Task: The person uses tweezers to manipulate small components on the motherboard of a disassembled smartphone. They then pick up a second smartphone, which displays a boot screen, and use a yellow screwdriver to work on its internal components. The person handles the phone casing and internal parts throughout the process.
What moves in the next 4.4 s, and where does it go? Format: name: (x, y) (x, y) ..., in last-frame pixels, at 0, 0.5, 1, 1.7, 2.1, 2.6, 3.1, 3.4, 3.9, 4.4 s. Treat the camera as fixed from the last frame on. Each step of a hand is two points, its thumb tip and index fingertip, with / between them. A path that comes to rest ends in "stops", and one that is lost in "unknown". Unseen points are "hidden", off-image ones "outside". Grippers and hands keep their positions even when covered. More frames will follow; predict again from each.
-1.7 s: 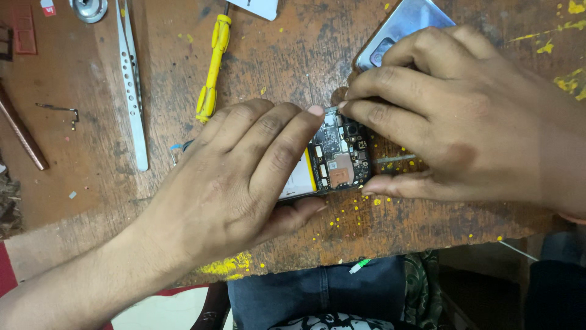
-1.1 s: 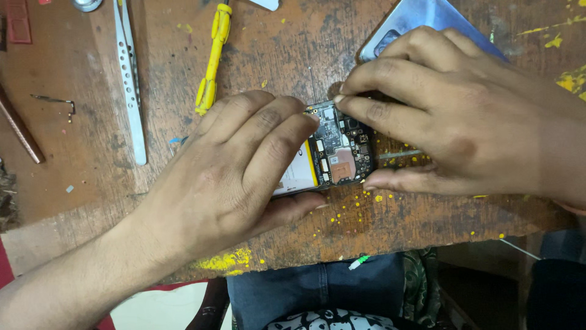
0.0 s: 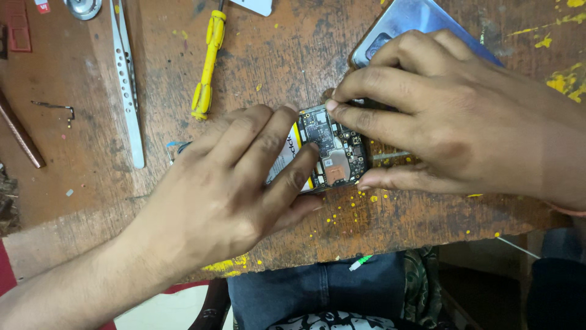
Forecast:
left hand: (314, 204)/(307, 146) (311, 206)/(308, 148) (314, 206)/(308, 144) (313, 212)/(311, 143) (315, 210)/(324, 141) (313, 217)/(324, 174) (310, 216)/(323, 169) (306, 219)/(316, 172) (307, 215)/(314, 174) (312, 211)/(319, 176)
right hand: (375, 188)/(345, 116) (370, 189)/(345, 115) (371, 189)/(350, 117) (371, 190)/(346, 114) (372, 189)/(345, 113) (375, 191)/(353, 100) (370, 188)/(351, 107) stops

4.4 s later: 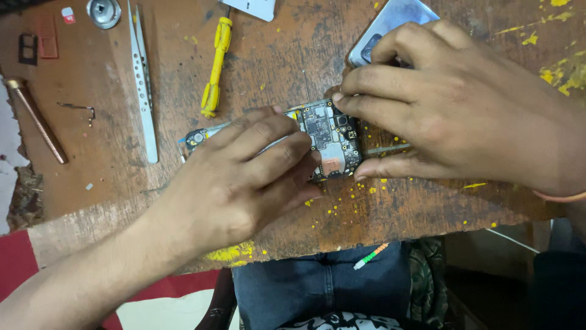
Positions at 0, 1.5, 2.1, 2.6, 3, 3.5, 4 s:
left hand: (313, 201)/(319, 166) (293, 203)/(315, 180) (305, 204)/(313, 174) (307, 201)/(316, 180) (299, 202)/(311, 180) (295, 203)/(315, 178) (293, 203)/(315, 178)

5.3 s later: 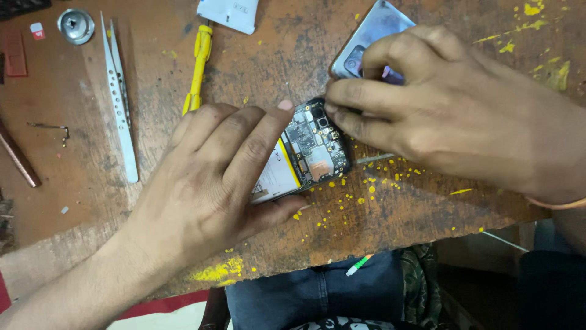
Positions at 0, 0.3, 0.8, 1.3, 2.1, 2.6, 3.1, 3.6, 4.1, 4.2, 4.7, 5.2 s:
opened smartphone with exposed battery and motherboard: (273, 170) (268, 161) (272, 171) (276, 176) (281, 184) (294, 181) (294, 180) (293, 181) (293, 182) (293, 183) (284, 186) (282, 185)
left hand: (294, 206)/(285, 103) (301, 206)/(307, 140) (301, 208)/(302, 134) (298, 216)/(285, 104) (311, 225)/(288, 110) (324, 207)/(304, 110) (319, 200)/(299, 113) (323, 207)/(306, 107) (321, 200)/(303, 114) (323, 202)/(303, 115) (321, 203)/(304, 119) (317, 221)/(306, 126)
right hand: (399, 138)/(347, 115) (390, 128)/(333, 102) (404, 136)/(344, 118) (382, 131)/(333, 92) (360, 196)/(327, 102) (362, 207)/(331, 112) (362, 202)/(332, 111) (362, 204)/(331, 115) (365, 201)/(332, 120) (365, 200)/(332, 121) (367, 204)/(327, 115) (364, 201)/(325, 124)

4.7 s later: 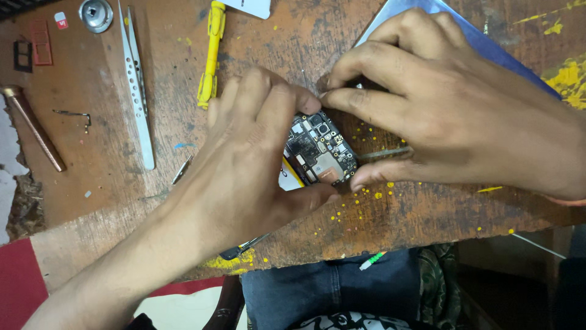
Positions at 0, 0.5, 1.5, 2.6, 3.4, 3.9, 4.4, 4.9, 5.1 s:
opened smartphone with exposed battery and motherboard: (291, 172) (288, 172) (302, 170) (295, 167) (297, 177) (295, 175) (295, 172) (304, 184) (303, 185)
left hand: (328, 191)/(312, 103) (323, 208)/(313, 110) (327, 214)/(325, 120) (332, 222)/(338, 139) (333, 227)/(348, 171) (328, 216)/(341, 167) (331, 225)/(347, 169) (326, 199)/(352, 177) (328, 198)/(358, 173)
right hand: (377, 194)/(337, 100) (374, 191)/(336, 109) (377, 190)/(349, 124) (379, 184)/(357, 109) (377, 162)/(360, 126) (373, 184)/(364, 148) (370, 185)/(365, 146) (389, 170)/(366, 147) (383, 162)/(367, 149)

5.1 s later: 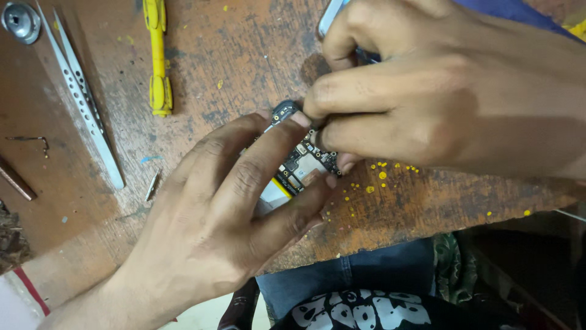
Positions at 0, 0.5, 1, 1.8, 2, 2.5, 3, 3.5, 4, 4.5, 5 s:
opened smartphone with exposed battery and motherboard: (272, 194) (274, 190) (270, 187) (281, 192) (271, 180) (242, 168) (235, 165) stops
metal tweezers: (82, 98) (82, 98) (82, 98) (82, 98) (82, 98) (82, 98) (81, 119) (125, 291) (204, 272) (218, 261) (207, 265)
left hand: (302, 206)/(330, 176) (311, 213)/(341, 177) (321, 214)/(327, 176) (329, 217)/(332, 180) (314, 210)/(321, 186) (242, 193)/(210, 198) (63, 112)/(40, 70) (231, 240)/(204, 212) (270, 250)/(256, 252) (277, 241)/(260, 244) (278, 242)/(261, 242)
right hand: (363, 154)/(343, 141) (365, 151)/(338, 144) (359, 176)/(347, 152) (365, 174)/(343, 151) (366, 167)/(335, 146) (356, 189)/(322, 151) (354, 194)/(330, 140) (356, 195)/(336, 141) (354, 196)/(331, 146) stops

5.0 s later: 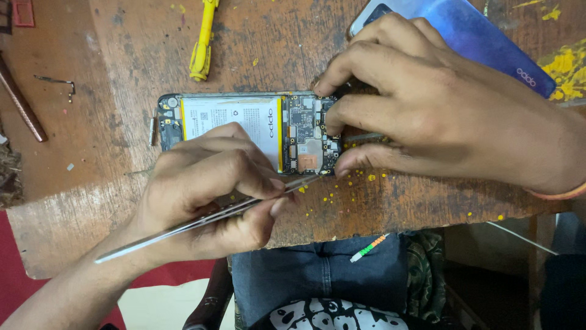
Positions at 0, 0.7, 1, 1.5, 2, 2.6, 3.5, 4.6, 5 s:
metal tweezers: (211, 218) (227, 219) (226, 219) (226, 219) (225, 218) (227, 219) (236, 221) stops
left hand: (284, 203)/(270, 199) (291, 202)/(273, 203) (290, 203)/(277, 202) (293, 203)/(277, 203) (291, 203)/(278, 200) (293, 208)/(286, 202) (299, 203)/(289, 201) stops
right hand: (357, 179)/(344, 127) (357, 180)/(344, 128) (344, 170)/(337, 135) (342, 174)/(336, 128) (344, 177)/(336, 129) (332, 175)/(334, 137) (337, 167)/(335, 142) (344, 192)/(340, 167) (341, 188)/(338, 166)

